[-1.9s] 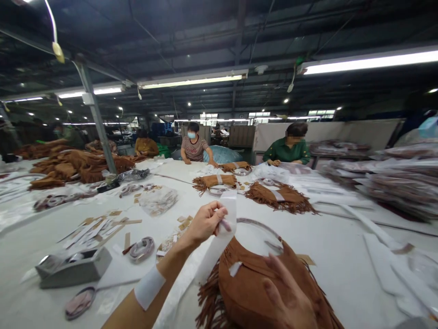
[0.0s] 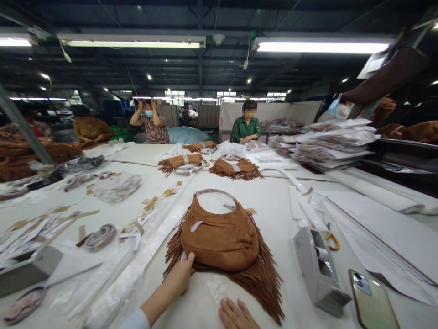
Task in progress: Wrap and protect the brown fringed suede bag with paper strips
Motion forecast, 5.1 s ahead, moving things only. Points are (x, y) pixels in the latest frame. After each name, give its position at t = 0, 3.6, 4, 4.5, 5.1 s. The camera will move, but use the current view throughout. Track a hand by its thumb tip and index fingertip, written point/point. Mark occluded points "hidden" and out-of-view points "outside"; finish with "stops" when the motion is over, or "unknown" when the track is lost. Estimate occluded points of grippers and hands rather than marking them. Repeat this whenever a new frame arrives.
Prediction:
brown fringed suede bag: (220, 239) (217, 255) (217, 253) stops
long translucent paper strip: (219, 294) (225, 313) stops
left hand: (190, 270)/(194, 262) (217, 248)/(217, 243) (200, 301)/(210, 293) (191, 299)/(204, 292) (190, 297)/(196, 281)

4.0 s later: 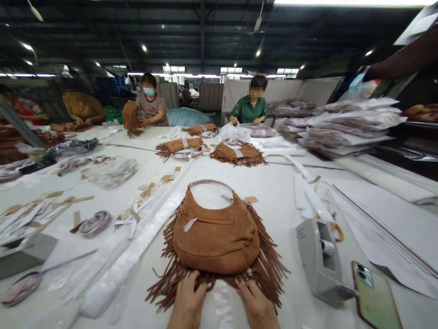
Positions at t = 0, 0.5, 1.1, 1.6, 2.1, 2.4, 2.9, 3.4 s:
brown fringed suede bag: (216, 238) (218, 239) (215, 240) (217, 233) (217, 229) (220, 226) (218, 233) (214, 233)
left hand: (196, 289)/(207, 281) (187, 287)/(201, 280) (186, 286)/(193, 271) (223, 271)/(218, 251) (228, 261)/(222, 239) (232, 254)/(223, 247) (214, 270)/(207, 245) (197, 251)/(194, 241)
right hand: (244, 288)/(237, 280) (257, 313)/(255, 298) (237, 312)/(234, 291) (241, 271)/(234, 246) (237, 262)/(234, 246) (237, 252)/(237, 247) (239, 246)/(242, 245) (232, 247)/(235, 245)

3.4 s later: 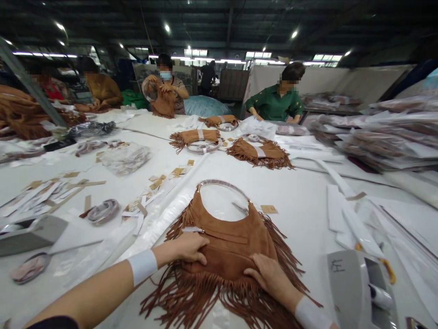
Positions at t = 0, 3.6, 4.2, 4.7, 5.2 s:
brown fringed suede bag: (226, 249) (222, 258) (223, 260) (224, 259) (222, 264)
left hand: (204, 267)/(202, 254) (198, 283)/(197, 277) (200, 260)/(197, 263) (205, 257)/(202, 258) (202, 285)/(195, 274)

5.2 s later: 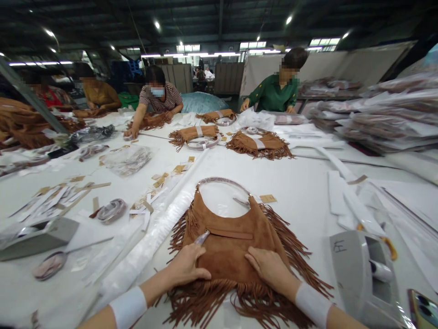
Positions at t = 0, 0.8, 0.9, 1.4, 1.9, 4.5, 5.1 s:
brown fringed suede bag: (228, 250) hidden hidden hidden (233, 237) hidden (229, 247)
white folded paper strip: hidden hidden hidden hidden hidden (244, 213) (227, 255)

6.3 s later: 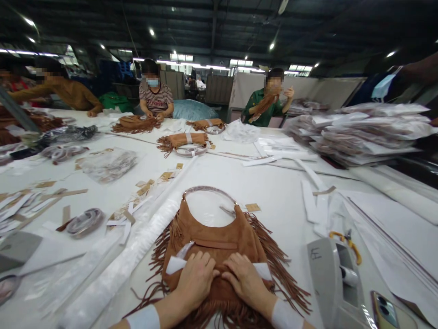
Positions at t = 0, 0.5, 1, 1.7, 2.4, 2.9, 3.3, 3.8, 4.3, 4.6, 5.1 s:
long translucent paper strip: hidden hidden hidden (215, 211) (214, 208) (213, 242) (215, 250) (214, 249) (215, 258) stops
left hand: (214, 267)/(212, 269) (215, 265)/(221, 265) (215, 278)/(222, 264) (217, 270)/(220, 262) (216, 271)/(220, 260) (214, 275)/(219, 266) (210, 273)/(216, 265) (224, 308)/(221, 271) (212, 299)/(221, 281) (214, 306)/(220, 280) (212, 301)/(220, 281)
right hand: (225, 270)/(224, 269) (227, 279)/(222, 275) unknown

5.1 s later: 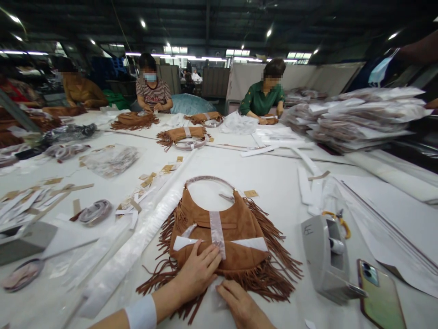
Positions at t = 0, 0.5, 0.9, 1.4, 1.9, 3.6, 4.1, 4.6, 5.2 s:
long translucent paper strip: (217, 235) (216, 234) (216, 235) (216, 236) (217, 233) hidden hidden (216, 245) (219, 240)
piece of clear tape: hidden hidden hidden hidden hidden hidden (364, 293) outside (233, 250)
left hand: (216, 271)/(222, 256) (215, 273)/(221, 252) (214, 273)/(220, 253) (214, 269)/(220, 248) (215, 250)/(216, 228) unknown
right hand: (231, 299)/(216, 292) (229, 300)/(219, 300) (233, 288)/(223, 289) (223, 254)/(217, 255) (222, 246)/(220, 252) (387, 294)/(377, 305) (381, 298)/(364, 297) (363, 328)/outside (239, 260)/(242, 266)

